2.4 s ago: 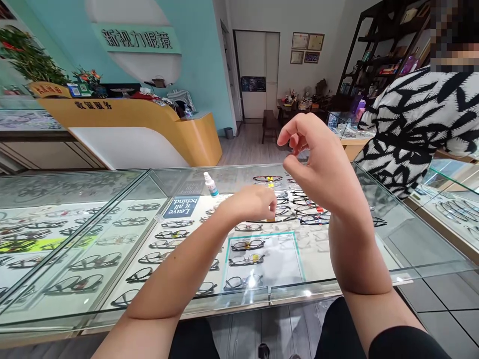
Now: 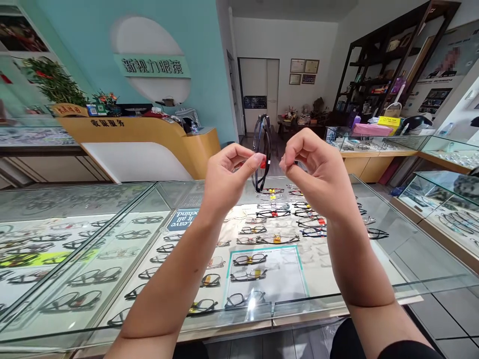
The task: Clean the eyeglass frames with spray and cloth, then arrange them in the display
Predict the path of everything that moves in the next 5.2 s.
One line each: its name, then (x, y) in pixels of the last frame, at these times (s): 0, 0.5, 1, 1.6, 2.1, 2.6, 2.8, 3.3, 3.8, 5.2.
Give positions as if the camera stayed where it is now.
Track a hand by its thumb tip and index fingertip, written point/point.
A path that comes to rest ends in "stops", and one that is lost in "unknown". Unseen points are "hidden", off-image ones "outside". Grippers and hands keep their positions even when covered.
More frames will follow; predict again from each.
black eyeglasses with red tag: (262, 153) (258, 150) (258, 146) (267, 148) (256, 144) (263, 145) (266, 148) (260, 148) stops
left hand: (267, 153)/(253, 162) (260, 159)/(265, 161) (266, 168)/(272, 169) (268, 172)/(272, 175) (270, 164)/(266, 166) (268, 168)/(270, 170) (268, 172)/(270, 174) (269, 164)/(266, 166) (270, 160)/(263, 167) (260, 159)/(260, 161)
right hand: (281, 165)/(288, 167) (272, 165)/(287, 167) (271, 167)/(285, 171) (275, 173)/(279, 176) (265, 162)/(286, 168) (273, 168)/(285, 172) (274, 173)/(282, 175) (265, 163)/(283, 170) (256, 164)/(277, 174) (274, 149)/(278, 155)

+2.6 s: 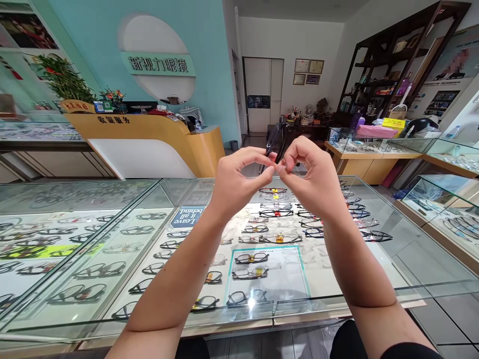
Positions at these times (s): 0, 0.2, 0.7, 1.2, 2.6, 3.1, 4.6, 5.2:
black eyeglasses with red tag: (275, 145) (277, 148) (270, 147) (266, 147) (267, 145) (271, 148) (275, 169) (283, 185)
left hand: (275, 167)/(276, 169) (274, 171)/(276, 174) (275, 163)/(272, 166) (277, 160)/(269, 166) (266, 159)/(266, 160) (274, 156)/(260, 155) (271, 190)/(250, 177) (205, 186)/(211, 193)
right hand: (280, 168)/(292, 172) (280, 172)/(289, 175) (272, 163)/(290, 170) (263, 164)/(284, 174) (280, 149)/(284, 155) (282, 146)/(300, 122) (257, 202)/(257, 188) (265, 198)/(265, 193)

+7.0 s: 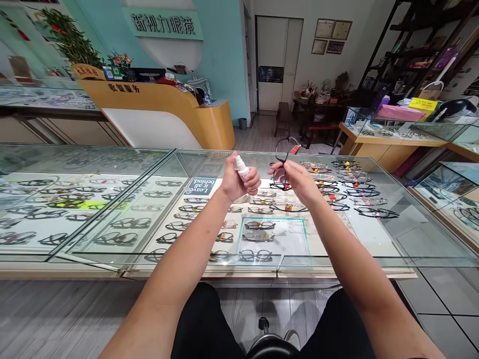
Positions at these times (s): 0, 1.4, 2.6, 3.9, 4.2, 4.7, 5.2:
small white spray bottle: (243, 173) (243, 164) (223, 166) stops
beige cleaning cloth: (244, 198) (244, 198) (244, 198) (265, 188) (268, 188) (273, 191) (275, 184)
left hand: (233, 143)/(243, 178) (249, 160)/(247, 168) (236, 187)/(244, 178) (270, 168)/(257, 171) (272, 169)/(261, 172) (278, 176)/(273, 172) (282, 180)/(283, 171)

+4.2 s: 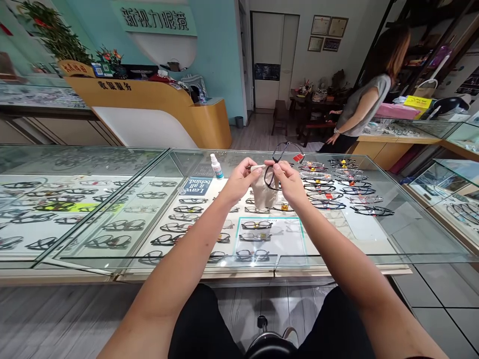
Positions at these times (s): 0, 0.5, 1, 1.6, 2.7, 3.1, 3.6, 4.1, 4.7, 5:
beige cleaning cloth: (262, 189) (266, 192) (268, 185) (268, 183) (273, 183) (272, 186) (269, 186) (264, 182) (264, 183) (267, 185)
left hand: (267, 169)/(256, 172) (274, 176)/(269, 172) (277, 180)/(279, 171) (278, 179)/(275, 172) (279, 185)/(277, 178) (279, 179)/(273, 181) (273, 172)/(267, 180) (274, 175)/(268, 179) (278, 182)/(272, 174) (277, 177)/(268, 177)
right hand: (272, 163)/(269, 179) (274, 163)/(262, 169) (275, 163)/(262, 169) (274, 163)/(260, 167) (276, 161)/(264, 169) (273, 164)/(259, 169) (270, 167)/(255, 169) (266, 170)/(253, 166) (265, 171)/(254, 165) (264, 173)/(250, 165)

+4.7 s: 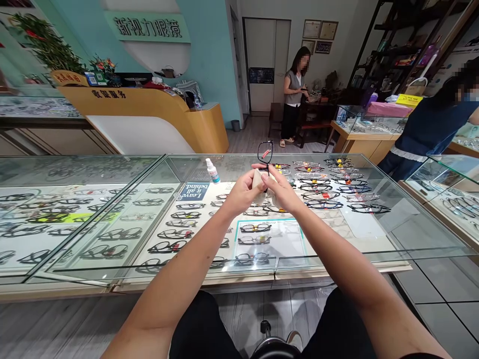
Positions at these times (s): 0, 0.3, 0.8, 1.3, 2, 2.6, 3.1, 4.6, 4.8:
black eyeglasses with red tag: (265, 164) (264, 165) (267, 169) (269, 166) (277, 162) (276, 163) (265, 174) (253, 161) (254, 160)
beige cleaning cloth: (260, 185) (263, 187) (269, 193) (264, 193) (240, 175) (235, 199) (241, 201) hidden hidden
left hand: (273, 184)/(268, 176) (272, 179)/(264, 180) (265, 173)/(267, 179) (274, 182)/(269, 180) (228, 153)/(236, 168) (244, 173)/(240, 180) (268, 182)/(257, 157) (253, 172)/(230, 154) (252, 171)/(228, 150)
right hand: (260, 174)/(249, 168) (258, 176)/(245, 168) (267, 166)/(248, 171) (268, 165)/(249, 170) (282, 154)/(268, 155) (279, 157)/(270, 171) (266, 174)/(271, 188) (268, 170)/(276, 152) (270, 168)/(278, 151)

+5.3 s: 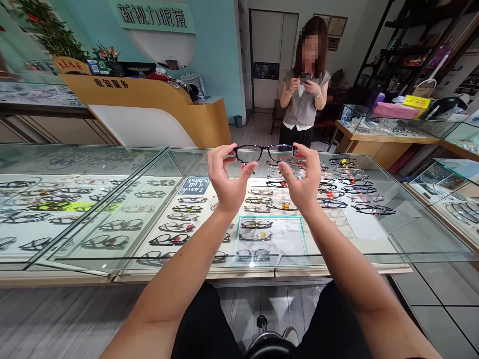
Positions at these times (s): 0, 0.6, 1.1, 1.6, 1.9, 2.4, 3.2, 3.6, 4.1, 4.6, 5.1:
left hand: (257, 164)/(237, 147) (258, 164)/(240, 147) (258, 162)/(242, 148) (258, 160)/(245, 147) (259, 160)/(247, 148) (258, 160)/(243, 147) (260, 160)/(244, 146) (259, 162)/(240, 151) (258, 165)/(234, 144) (257, 164)/(234, 139) (258, 167)/(226, 143)

